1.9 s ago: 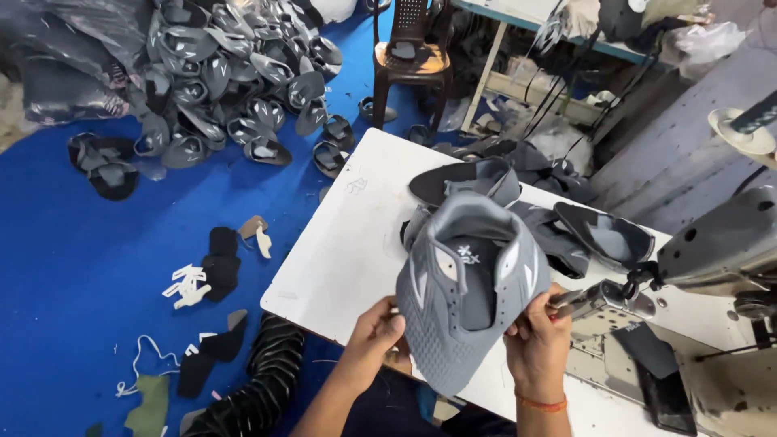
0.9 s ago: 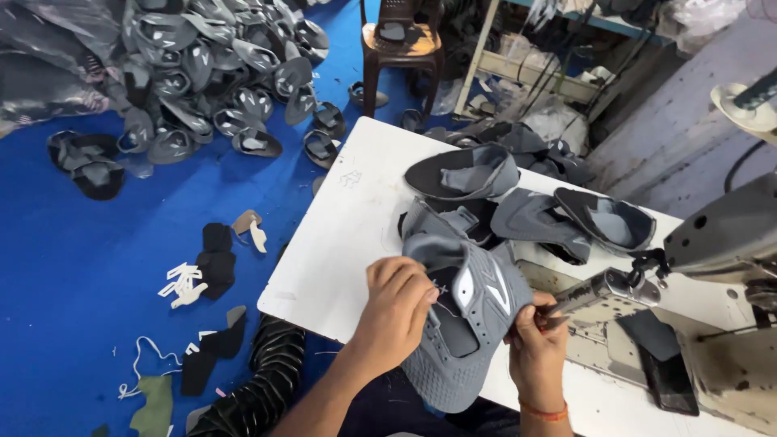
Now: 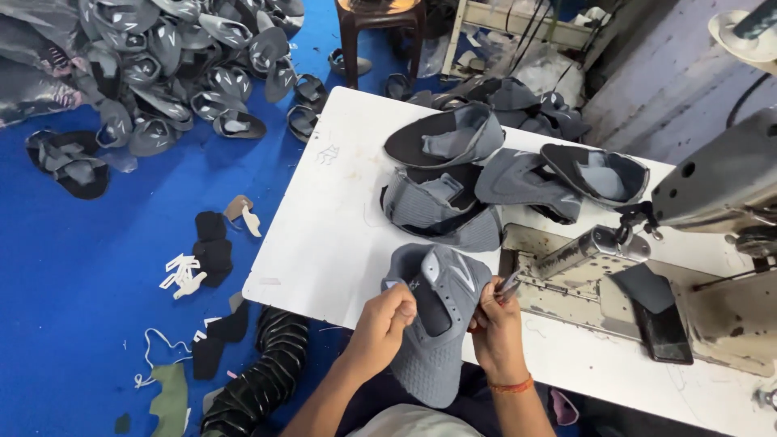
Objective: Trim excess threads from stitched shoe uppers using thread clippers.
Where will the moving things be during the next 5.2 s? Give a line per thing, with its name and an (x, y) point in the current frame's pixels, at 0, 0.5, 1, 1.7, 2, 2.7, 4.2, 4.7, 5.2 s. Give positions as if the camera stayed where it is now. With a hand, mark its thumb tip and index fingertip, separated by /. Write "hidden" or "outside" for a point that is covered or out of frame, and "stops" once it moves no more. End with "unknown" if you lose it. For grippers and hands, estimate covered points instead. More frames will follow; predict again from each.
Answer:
grey knit shoe upper: (435, 318) (438, 331) (429, 330) (411, 327) (398, 325) (406, 339) (406, 300) (403, 299) (400, 300)
red-handled thread clippers: (506, 286) (503, 297) (460, 353) (428, 312) (424, 305) (416, 325) (402, 341) (399, 336) (447, 317)
left hand: (411, 305)/(406, 312) (438, 331)/(430, 313) (427, 319)/(432, 304) (391, 317)/(410, 309) (388, 317)/(400, 290) (384, 310)/(380, 293) (374, 323)/(376, 324) stops
right hand: (486, 285)/(485, 295) (484, 293)/(476, 295) (452, 361)/(443, 358) (408, 314)/(403, 303) (410, 313)/(417, 287) (413, 336)/(423, 329) (397, 352)/(423, 342) (398, 347)/(414, 335) (394, 333)/(408, 328)

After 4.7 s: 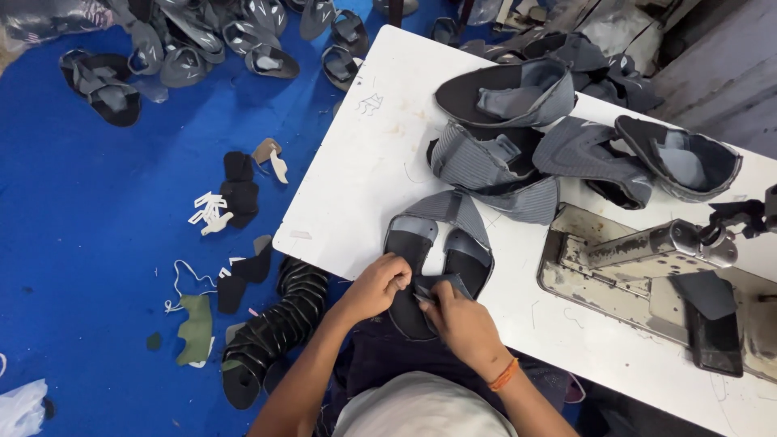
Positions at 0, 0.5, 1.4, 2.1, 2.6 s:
grey knit shoe upper: (437, 259) (433, 259) (413, 257) outside hidden
red-handled thread clippers: (425, 295) (475, 283) (546, 265) (533, 285) hidden
grey knit shoe upper: (522, 198) (522, 198) (522, 198) (522, 198) (463, 286)
grey knit shoe upper: (478, 158) (478, 158) (478, 158) (504, 151) (441, 245)
left hand: (401, 280)/(401, 281) (398, 279)/(399, 279) (381, 227)/(379, 217) (477, 184)/(511, 157) (429, 242)/(435, 200)
right hand: (424, 305)/(440, 296) (421, 291)/(434, 288) (525, 273)/(522, 269) (515, 284)/(514, 285) (495, 268)/(505, 238)

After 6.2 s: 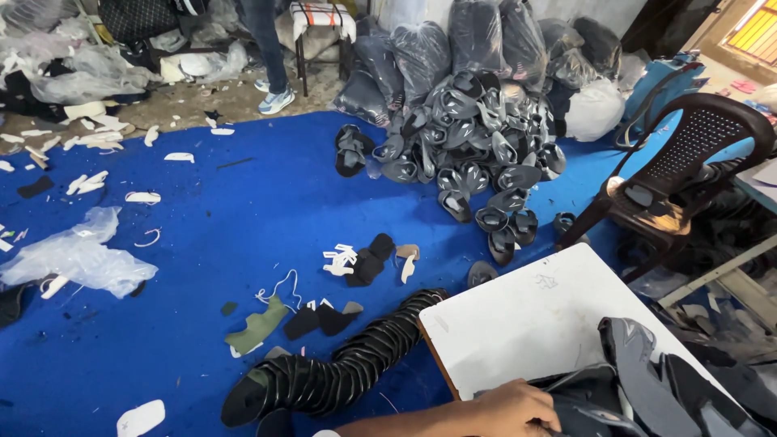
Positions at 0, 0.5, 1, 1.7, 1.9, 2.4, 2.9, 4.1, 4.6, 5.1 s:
grey knit shoe upper: hidden hidden (588, 432) (588, 432) (588, 419) outside outside outside outside outside
grey knit shoe upper: (583, 410) (585, 421) (582, 403) (618, 374) (604, 376) outside outside stops
grey knit shoe upper: hidden hidden hidden hidden hidden (683, 417) outside stops
left hand: (547, 436)/(552, 432) outside/(554, 432) (524, 398)/(532, 389) (501, 343)/(519, 343) (493, 350)/(511, 342) outside outside outside outside outside

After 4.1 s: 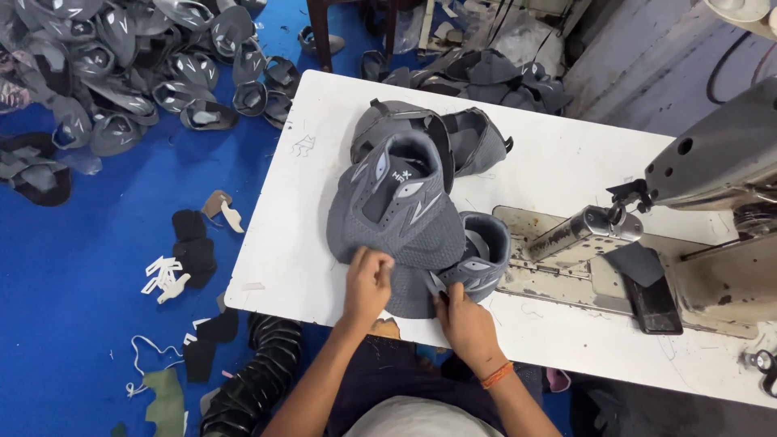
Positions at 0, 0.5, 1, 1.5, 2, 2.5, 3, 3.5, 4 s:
red-handled thread clippers: (437, 286) (433, 289) (430, 272) (457, 252) (512, 264) (520, 259) (473, 300) (434, 285) (442, 284)
grey knit shoe upper: (452, 269) (450, 265) (458, 262) (443, 256) (449, 270) (438, 264) (436, 273) stops
left hand: (389, 265)/(388, 263) (411, 268)/(416, 261) (408, 270)/(413, 256) (390, 249)/(388, 240) (396, 266)/(383, 244) (402, 270)/(411, 251) (435, 291)/(438, 266) (422, 268)/(424, 257) (409, 267)/(413, 257)
right hand: (437, 300)/(453, 295) (431, 302)/(448, 295) (429, 283)/(445, 281) (450, 269)/(476, 250) (494, 263)/(486, 263) (501, 253)/(494, 242) (458, 292)/(462, 280) (436, 295)/(453, 288) (440, 295)/(455, 290)

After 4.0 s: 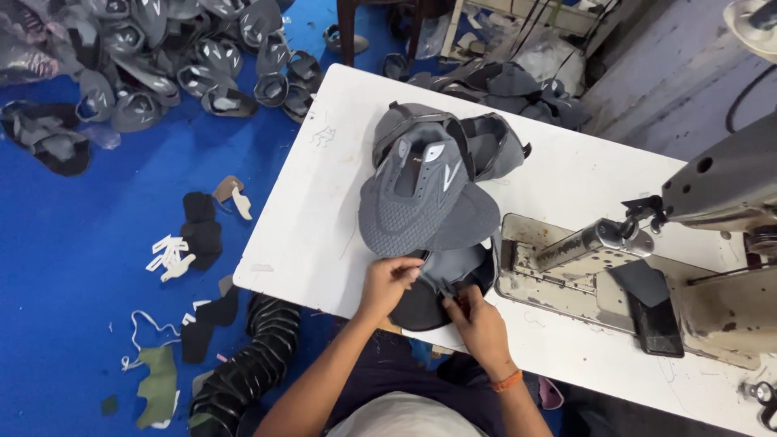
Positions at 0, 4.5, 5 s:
left hand: (418, 271)/(422, 262) outside unknown

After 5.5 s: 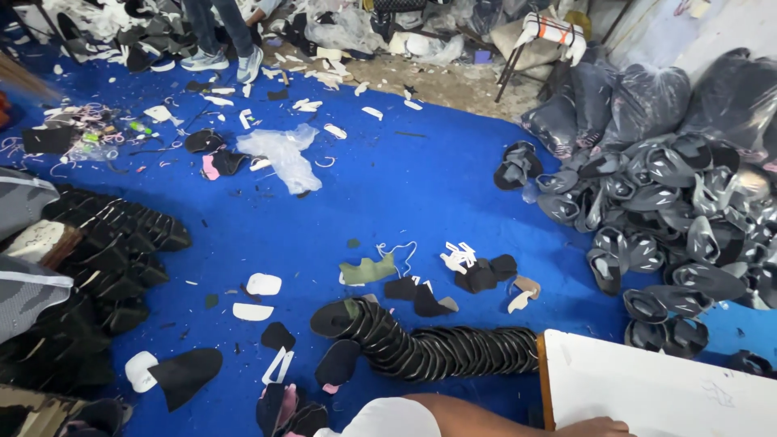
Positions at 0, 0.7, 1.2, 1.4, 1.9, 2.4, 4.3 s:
right hand: (536, 407)/(552, 402) outside outside outside outside outside outside

